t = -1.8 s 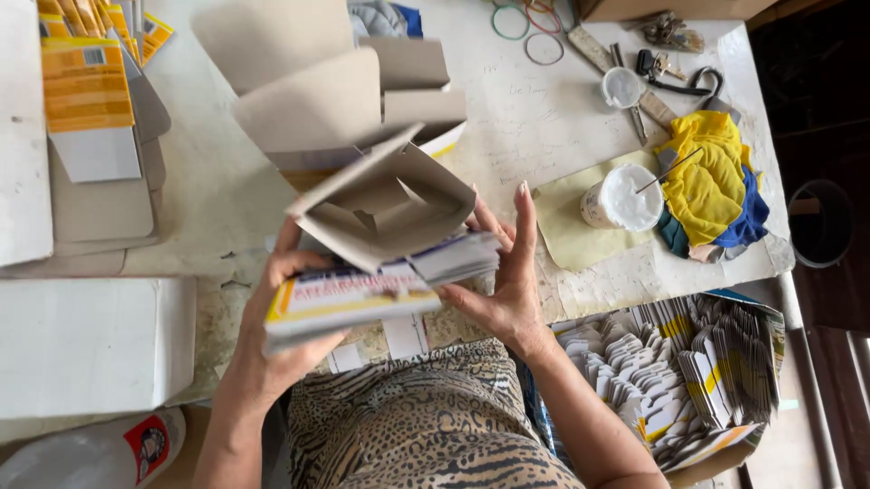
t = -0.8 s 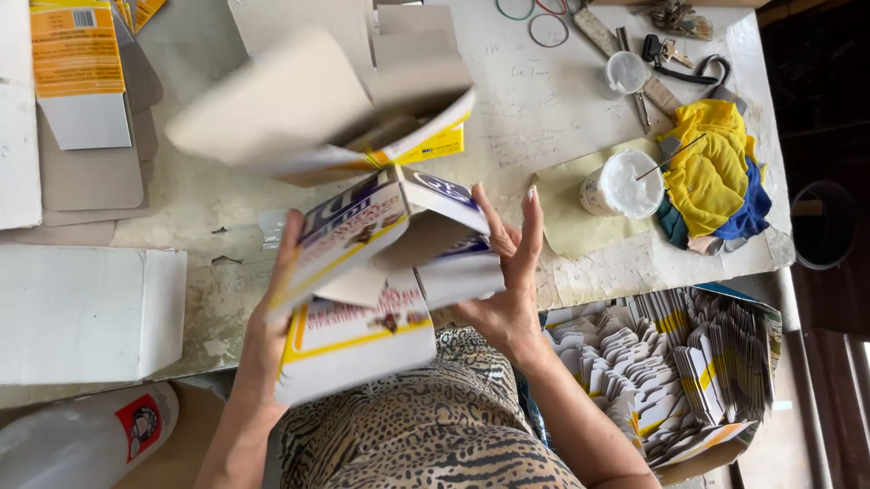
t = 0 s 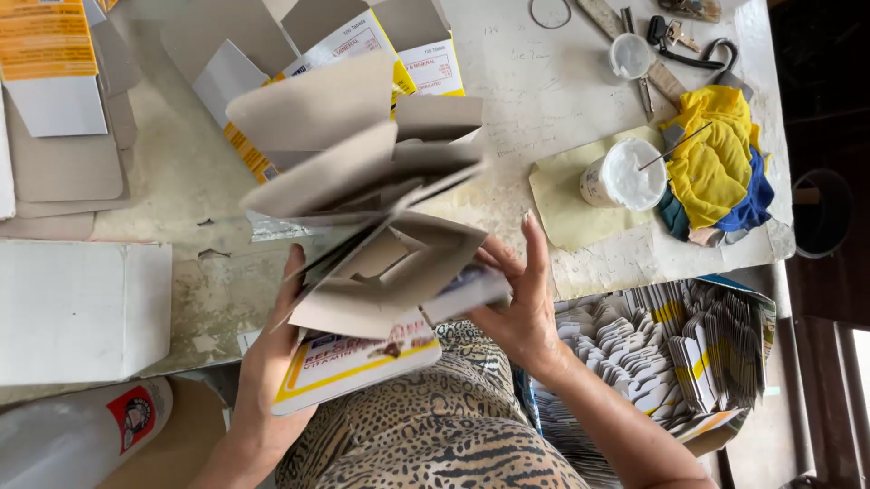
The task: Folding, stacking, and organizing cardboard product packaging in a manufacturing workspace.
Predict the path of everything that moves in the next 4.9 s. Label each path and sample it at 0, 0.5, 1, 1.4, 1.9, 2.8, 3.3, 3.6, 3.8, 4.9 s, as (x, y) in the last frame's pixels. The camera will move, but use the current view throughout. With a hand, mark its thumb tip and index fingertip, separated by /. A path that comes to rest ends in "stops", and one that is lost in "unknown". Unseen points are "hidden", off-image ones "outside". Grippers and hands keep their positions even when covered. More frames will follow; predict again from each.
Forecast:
stack of yellow and white cartons: (387, 285) (369, 267) (389, 313) (377, 300) (368, 279) (354, 220) (355, 179) (342, 166) (398, 236) (335, 249)
left hand: (335, 340)/(303, 271) (346, 341)/(319, 292) (345, 346)/(301, 285) (355, 353)/(292, 302) (385, 368)/(257, 275) (346, 265)/(274, 183) (326, 219)/(252, 173) (318, 204)/(243, 155) (348, 251)/(230, 185) (298, 286)/(117, 183)
right hand: (455, 308)/(528, 229) (438, 303)/(522, 185) (436, 329)/(537, 239) (449, 336)/(554, 282) (473, 342)/(573, 240) (418, 174)/(484, 117) (434, 28)/outside (424, 84)/outside (490, 192)/(540, 96) (454, 265)/(535, 139)

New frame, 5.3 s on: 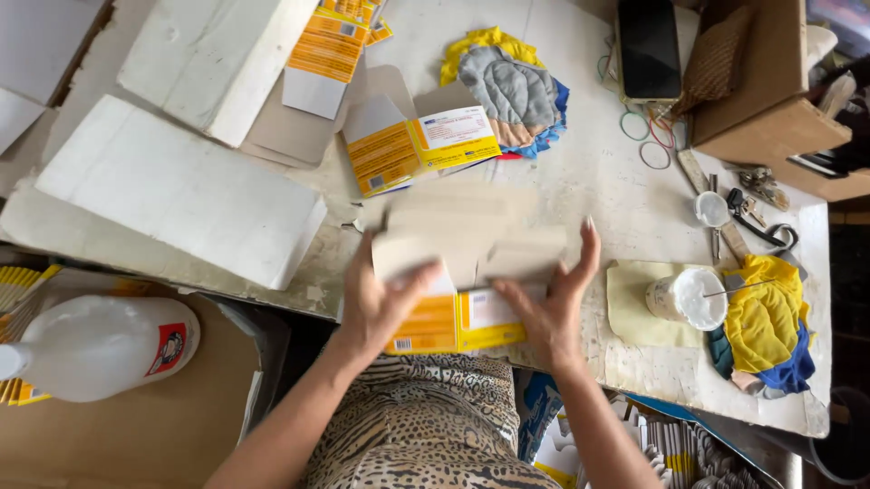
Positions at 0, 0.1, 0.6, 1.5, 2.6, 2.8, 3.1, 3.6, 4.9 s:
stack of yellow and white cartons: (462, 272) (449, 203) (450, 157) (453, 253) (244, 304) outside outside outside (76, 309)
white plastic jug with red label: (102, 346) (102, 346) (102, 346) (102, 346) (102, 346) (102, 346) (130, 336) (178, 316) (137, 335)
left hand: (441, 273)/(411, 222) (411, 203)/(392, 172) (392, 153)/(362, 127) (441, 270)/(386, 210) outside/(78, 374) outside (77, 360)/(87, 345) (137, 312)/(146, 298) outside
right hand: (495, 281)/(590, 222) (485, 229)/(579, 162) (488, 160)/(551, 90) (441, 295)/(440, 201) (339, 361)/(338, 304) (79, 414)/(15, 381) outside outside outside

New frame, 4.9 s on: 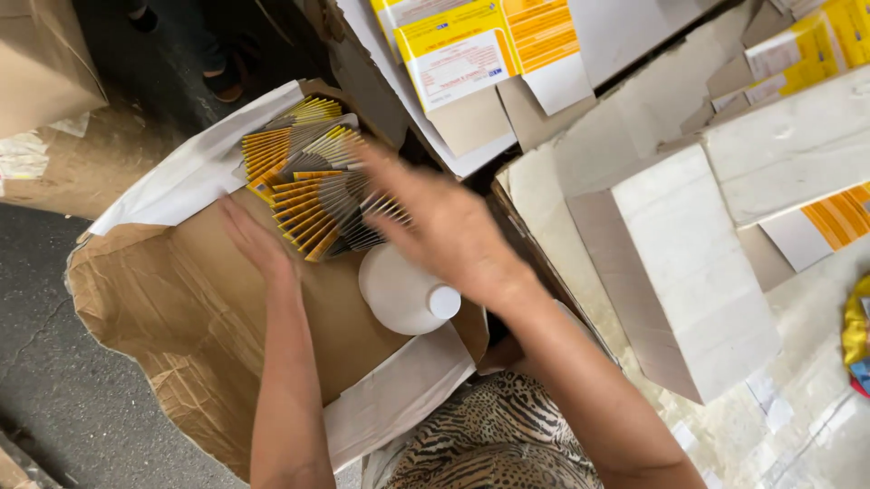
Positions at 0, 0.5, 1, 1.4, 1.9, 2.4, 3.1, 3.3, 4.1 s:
stack of yellow and white cartons: (489, 61) (464, 66) (423, 63) (559, 127) outside (852, 384) (761, 418) (783, 454) (781, 437)
left hand: (240, 201)/(233, 186) outside (395, 75)/(388, 44) (536, 173)/(518, 78) outside (262, 8)/(207, 0) (774, 447)/(832, 345) (808, 474)/(834, 435) outside/(840, 399)
right hand: (380, 223)/(367, 132) (438, 136)/(521, 52) (442, 131)/(550, 35) (625, 186)/(656, 124) outside outside (812, 463)/(861, 413) (801, 478)/outside outside

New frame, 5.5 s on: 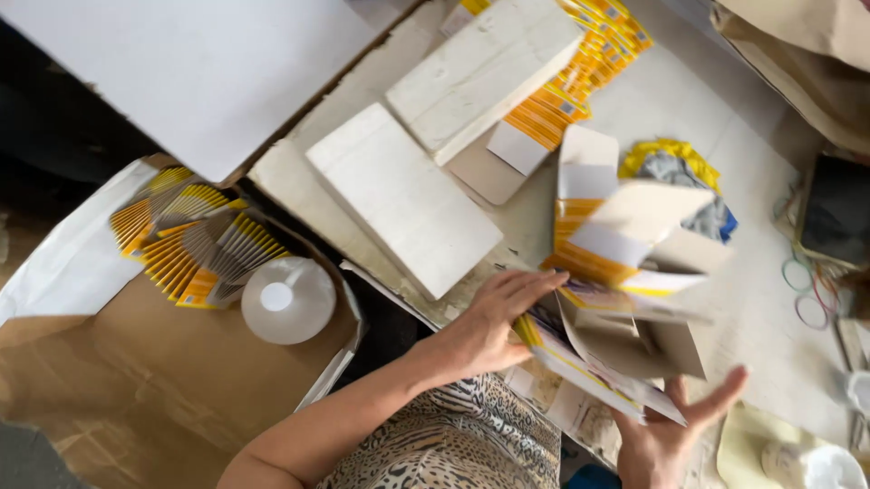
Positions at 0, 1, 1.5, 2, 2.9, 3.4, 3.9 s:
stack of yellow and white cartons: (612, 340) (569, 349) (564, 362) (563, 366) (594, 329) (581, 331) (586, 237)
left hand: (546, 357)/(560, 277) (519, 341)/(530, 283) (511, 323)/(520, 285) (522, 320)/(523, 279) (555, 364)/(537, 250) (553, 368)/(518, 267) (553, 256)/(508, 187)
right hand: (612, 392)/(744, 381) (607, 402)/(731, 404) (602, 396)/(730, 402) (597, 396)/(731, 401) (597, 391)/(741, 388) (587, 408)/(723, 414) (623, 261)/(748, 235)

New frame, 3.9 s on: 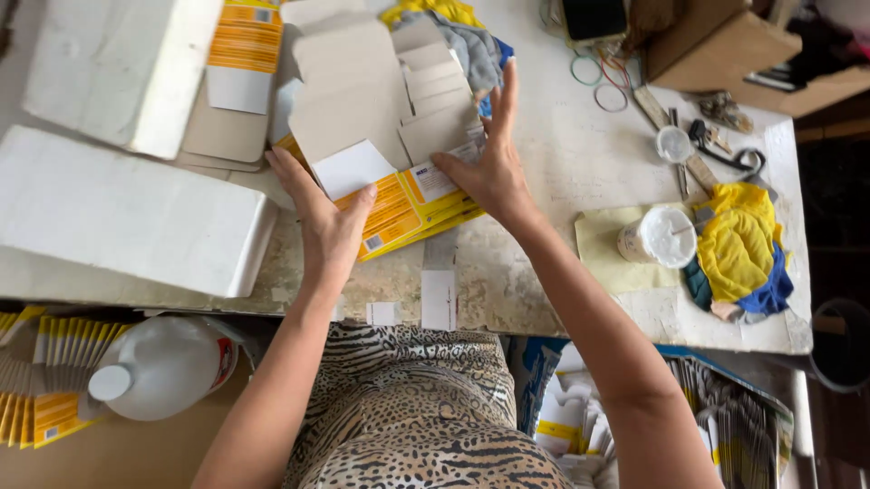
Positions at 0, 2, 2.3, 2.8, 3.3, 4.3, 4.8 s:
stack of yellow and white cartons: (387, 156) (458, 249) (443, 233) outside outside (6, 392) outside
left hand: (374, 191)/(277, 146) (433, 249)/(433, 218) (417, 257)/(411, 223) outside outside (160, 343)/(140, 337) (177, 333)/(142, 343)
right hand: (437, 159)/(521, 72) (525, 231)/(586, 160) (505, 223)/(496, 180) (59, 375)/(2, 284) (24, 459)/outside (68, 317)/outside (58, 374)/outside

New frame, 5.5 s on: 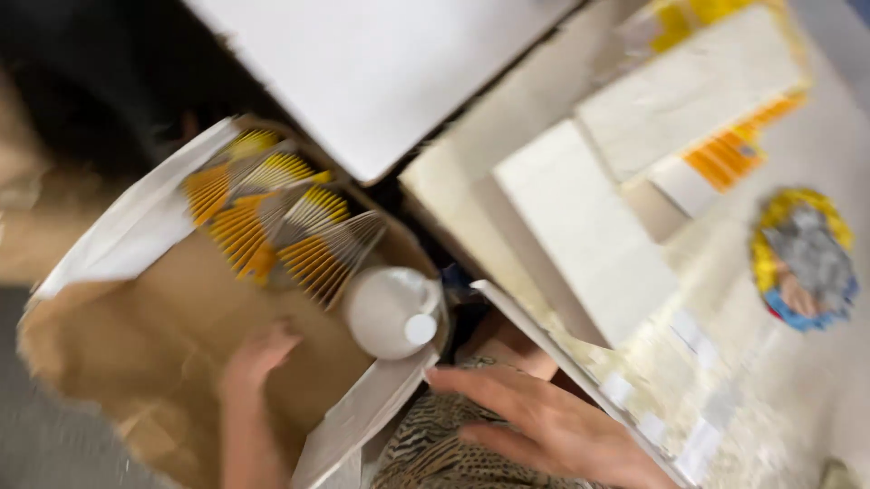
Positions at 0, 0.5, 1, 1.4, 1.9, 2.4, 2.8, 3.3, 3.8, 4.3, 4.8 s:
stack of yellow and white cartons: hidden hidden (728, 40) (728, 40) (728, 40) (775, 90) (780, 118) outside outside outside outside
white rectangular block: (689, 92) (689, 92) (667, 136) (748, 129) (746, 107) (745, 104) (742, 114) (714, 137) (641, 151) stops
left hand: (286, 341)/(291, 335) (681, 123)/(658, 81) (696, 144)/(772, 18) (739, 172)/(839, 65) (745, 154)/(832, 36) (750, 150)/(819, 30) (750, 150)/(813, 32) (731, 156)/(803, 64) outside/(869, 354) outside outside
right hand: (465, 437)/(442, 366) (782, 161)/(862, 117) (728, 53)/outside (665, 68)/outside (685, 76)/outside (662, 150)/(720, 47) (700, 180)/(667, 132) (841, 340)/outside (772, 455)/outside outside outside/(865, 442)

